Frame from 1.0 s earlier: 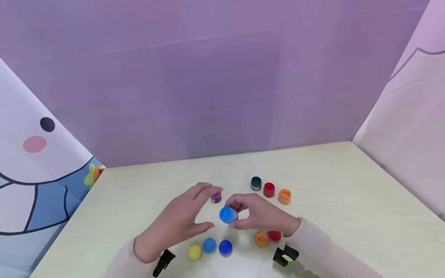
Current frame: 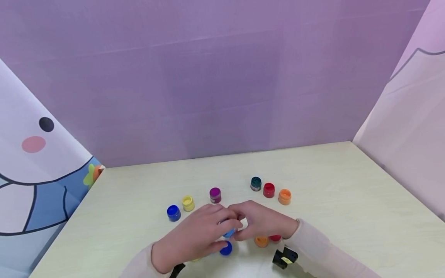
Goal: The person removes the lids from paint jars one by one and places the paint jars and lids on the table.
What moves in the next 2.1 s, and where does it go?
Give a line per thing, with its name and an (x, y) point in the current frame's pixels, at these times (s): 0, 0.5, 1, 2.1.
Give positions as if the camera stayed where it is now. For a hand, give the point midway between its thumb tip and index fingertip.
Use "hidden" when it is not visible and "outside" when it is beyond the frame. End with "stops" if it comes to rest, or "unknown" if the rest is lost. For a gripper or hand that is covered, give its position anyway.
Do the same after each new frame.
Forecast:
light blue paint jar: (230, 232) (230, 233) (222, 225) (204, 198)
left hand: (233, 239) (232, 236) (223, 228) (201, 200)
right hand: (225, 232) (225, 232) (225, 221) (228, 211)

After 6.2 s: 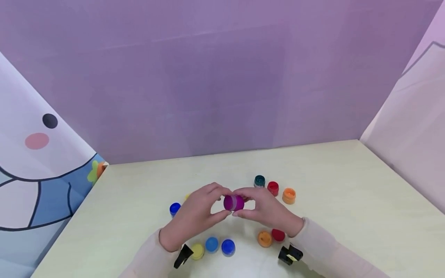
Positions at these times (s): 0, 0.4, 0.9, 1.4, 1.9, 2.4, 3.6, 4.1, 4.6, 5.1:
purple paint jar: (239, 203) (238, 204) (238, 206) (238, 208) (237, 211) (237, 214) stops
purple jar lid: (229, 202) (229, 204) (228, 207) (228, 209) (228, 210) (228, 214) stops
left hand: (230, 205) (228, 209) (230, 209) (230, 212) (233, 211) (226, 217) (230, 215) (227, 219) (228, 220) (229, 216)
right hand: (229, 207) (228, 210) (228, 210) (227, 213) (227, 213) (227, 215) (226, 217) stops

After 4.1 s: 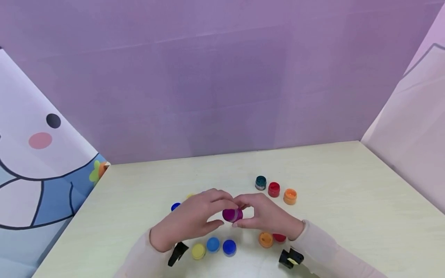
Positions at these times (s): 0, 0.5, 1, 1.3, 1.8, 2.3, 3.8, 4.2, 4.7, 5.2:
purple paint jar: (238, 215) (238, 216) (238, 215) (238, 216) (238, 216) (238, 215) (238, 216) (236, 206) (241, 197) (243, 195)
purple jar lid: (229, 215) (229, 216) (228, 215) (228, 217) (228, 217) (227, 214) (228, 214) (223, 201) (220, 206) (224, 224)
left hand: (229, 218) (230, 220) (230, 216) (230, 221) (228, 220) (228, 217) (228, 216) (223, 204) (220, 208) (226, 227)
right hand: (228, 218) (227, 219) (226, 219) (228, 219) (227, 219) (226, 219) (227, 219) (231, 211) (236, 202) (238, 200)

